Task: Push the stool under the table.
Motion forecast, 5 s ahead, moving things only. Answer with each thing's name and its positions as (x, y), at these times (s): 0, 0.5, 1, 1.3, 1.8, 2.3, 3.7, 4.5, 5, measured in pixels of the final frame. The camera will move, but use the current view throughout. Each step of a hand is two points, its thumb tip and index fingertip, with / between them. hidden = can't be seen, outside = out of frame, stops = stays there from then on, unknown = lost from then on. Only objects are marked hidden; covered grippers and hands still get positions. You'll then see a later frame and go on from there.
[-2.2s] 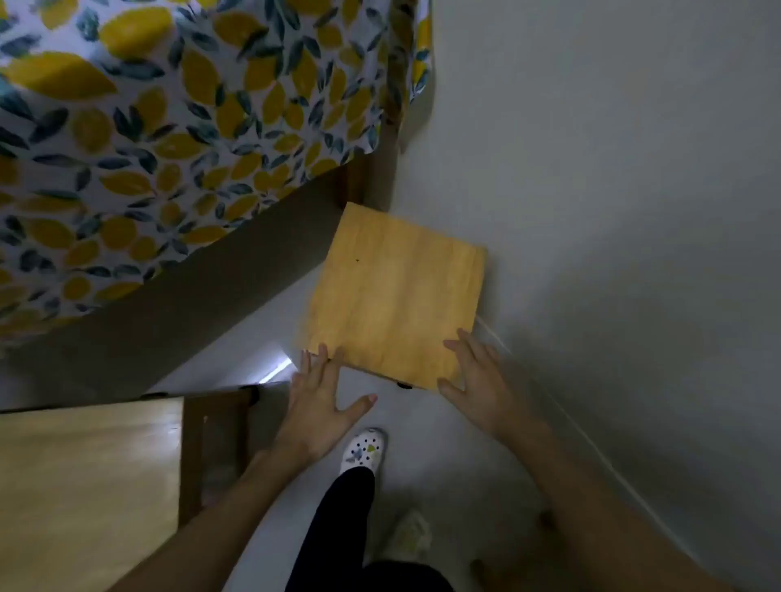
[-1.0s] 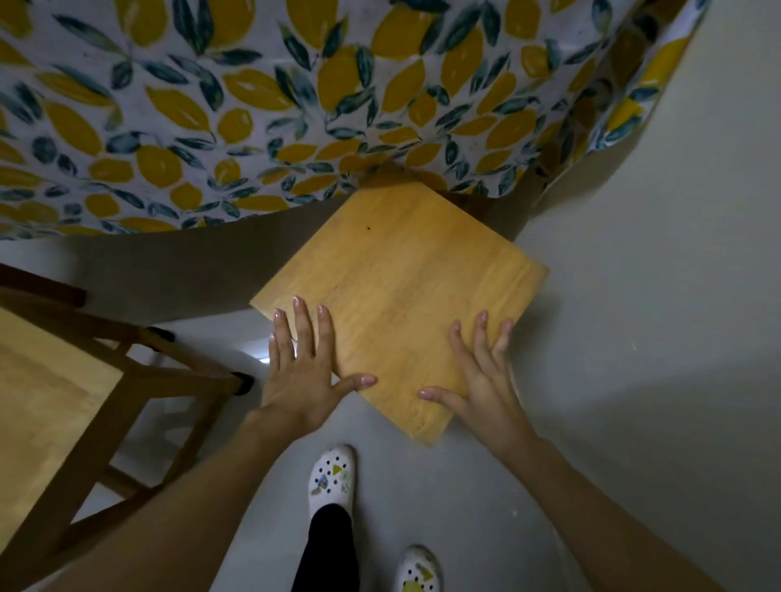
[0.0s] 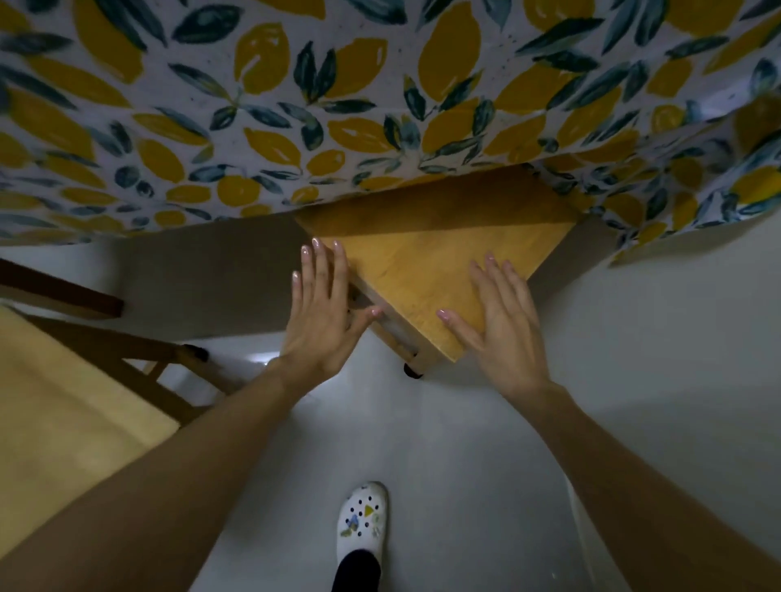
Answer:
square wooden stool: (67, 409) (67, 409) (67, 409) (98, 428) (112, 337) (112, 285) hidden hidden hidden
left hand: (385, 304)/(339, 242) (133, 531)/(78, 463) outside outside outside outside unknown
right hand: (440, 307)/(474, 260) (247, 507)/(275, 421) outside/(29, 557) outside/(66, 533) outside/(84, 382) (42, 328)/(90, 271) unknown

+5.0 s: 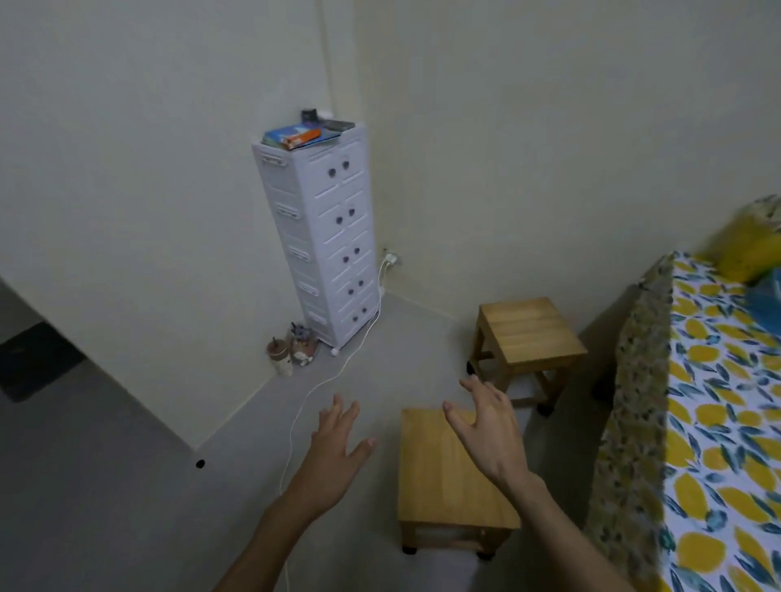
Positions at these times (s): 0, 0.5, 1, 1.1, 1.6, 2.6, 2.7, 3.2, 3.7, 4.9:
square wooden stool: (528, 339) (528, 339) (528, 339) (528, 339) (530, 336) (592, 363) (599, 366) stops
square wooden stool: (454, 472) (454, 472) (454, 472) (454, 472) (454, 472) (454, 472) (454, 472) (454, 472) (454, 472) (511, 517)
left hand: (373, 434)/(356, 396) (381, 293)/(384, 276) (444, 264)/(452, 252) (455, 272)/(462, 260) (492, 311)/(500, 300) (555, 332)/(559, 323) (562, 336)/(565, 328) (564, 337)/(572, 328) (492, 373)/(512, 376) (481, 453)/(518, 447)
right hand: (446, 402)/(462, 380) (440, 293)/(458, 293) (480, 286)/(499, 290) (488, 292)/(505, 296) (502, 324)/(518, 333) (572, 341)/(592, 346) (581, 346)/(601, 349) (582, 349)/(602, 358) (499, 396)/(516, 414) (471, 477)/(494, 507)

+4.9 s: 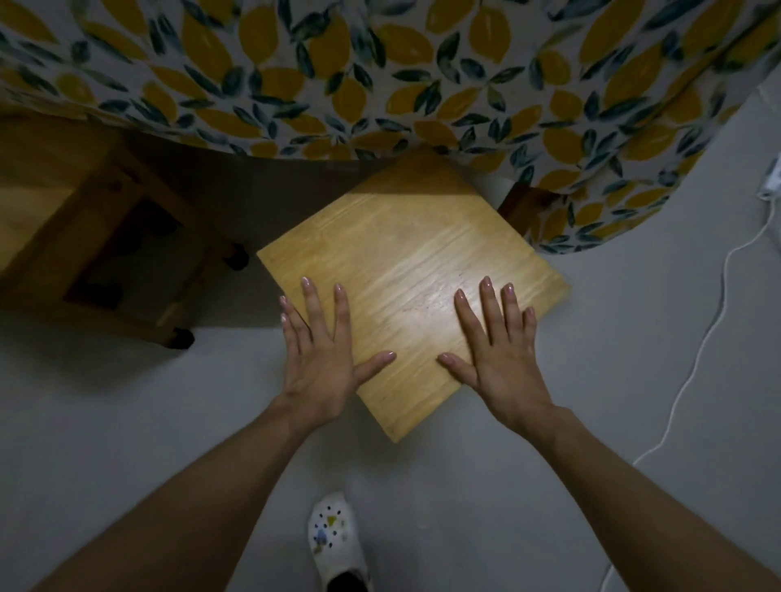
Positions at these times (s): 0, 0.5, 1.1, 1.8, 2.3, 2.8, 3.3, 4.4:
square wooden stool: (55, 214) (55, 214) (55, 214) (55, 214) (100, 213) (120, 215) (143, 213) (93, 242)
square wooden stool: (412, 287) (403, 202) (407, 208) (483, 258) stops
left hand: (391, 350)/(331, 284) (380, 223)/(333, 177) (376, 215)/(331, 171) outside outside outside outside (257, 211)/(253, 157)
right hand: (442, 352)/(462, 295) (422, 231)/(442, 186) (423, 224)/(442, 182) outside/(45, 218) outside (11, 271)/(8, 214) outside/(9, 197) (291, 230)/(358, 194)

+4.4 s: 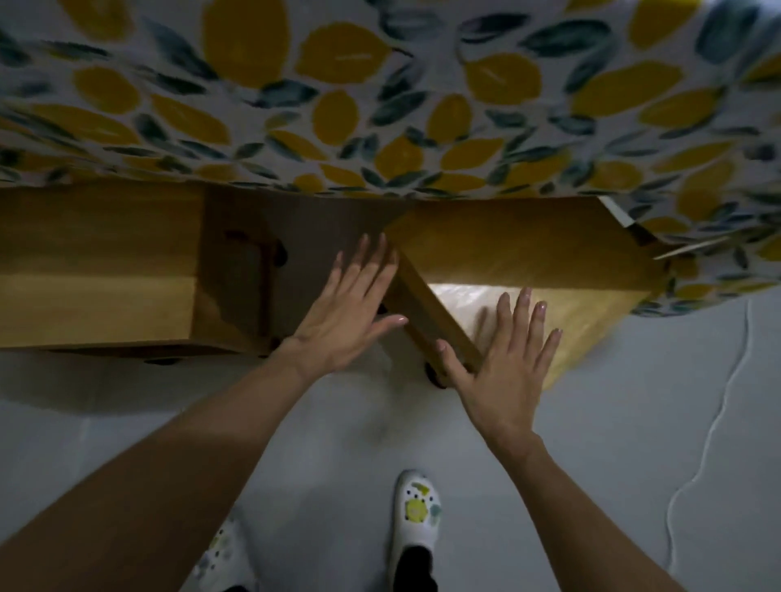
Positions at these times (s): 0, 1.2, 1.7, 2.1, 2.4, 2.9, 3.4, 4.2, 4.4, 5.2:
square wooden stool: (525, 275) (526, 260) (590, 276) (599, 279) (608, 278) (636, 297) (636, 297) hidden hidden hidden
left hand: (406, 316)/(393, 251) (483, 305)/(463, 249) (586, 340)/(548, 288) (598, 343)/(562, 293) (599, 348)/(569, 292) unknown
right hand: (444, 338)/(509, 297) (509, 335)/(535, 284) (616, 353)/(614, 287) (633, 353)/(626, 288) (644, 350)/(640, 283) unknown

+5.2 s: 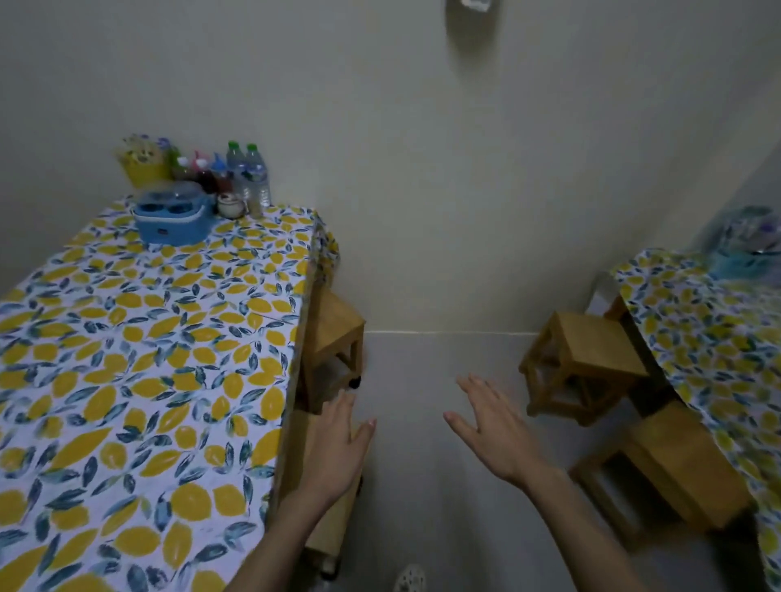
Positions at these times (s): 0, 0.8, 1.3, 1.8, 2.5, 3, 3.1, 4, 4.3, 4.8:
square wooden stool: (330, 330) (330, 330) (330, 330) (323, 321) (333, 326) (343, 326) (342, 326) (318, 313) (319, 311) (293, 341)
left hand: (371, 415)/(352, 385) (395, 290)/(369, 289) (355, 311)/(336, 312) (329, 335)/(313, 336) (355, 329)/(341, 331) (372, 325)/(353, 333) (372, 325)/(352, 334) (348, 310)/(325, 312) (344, 309)/(324, 310) (343, 409)/(324, 420)
right hand: (447, 409)/(460, 372) (424, 260)/(412, 245) (368, 294)/(354, 286) (346, 334)/(329, 320) (368, 325)/(347, 319) (373, 316)/(354, 308) (371, 315)/(352, 309) (343, 300)/(324, 296) (338, 299)/(323, 295) (350, 371)/(330, 363)

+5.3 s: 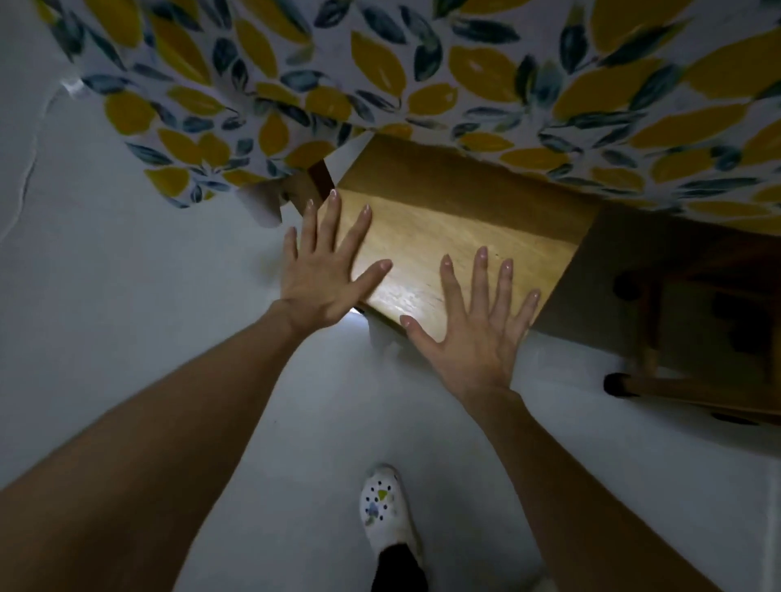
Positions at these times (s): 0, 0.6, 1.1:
square wooden stool: (458, 238) (417, 245) (406, 224)
left hand: (387, 258)/(367, 205) (371, 316)/(321, 257) (362, 306)/(332, 231)
right hand: (410, 314)/(453, 258) (396, 357)/(425, 277) (378, 319)/(409, 237)

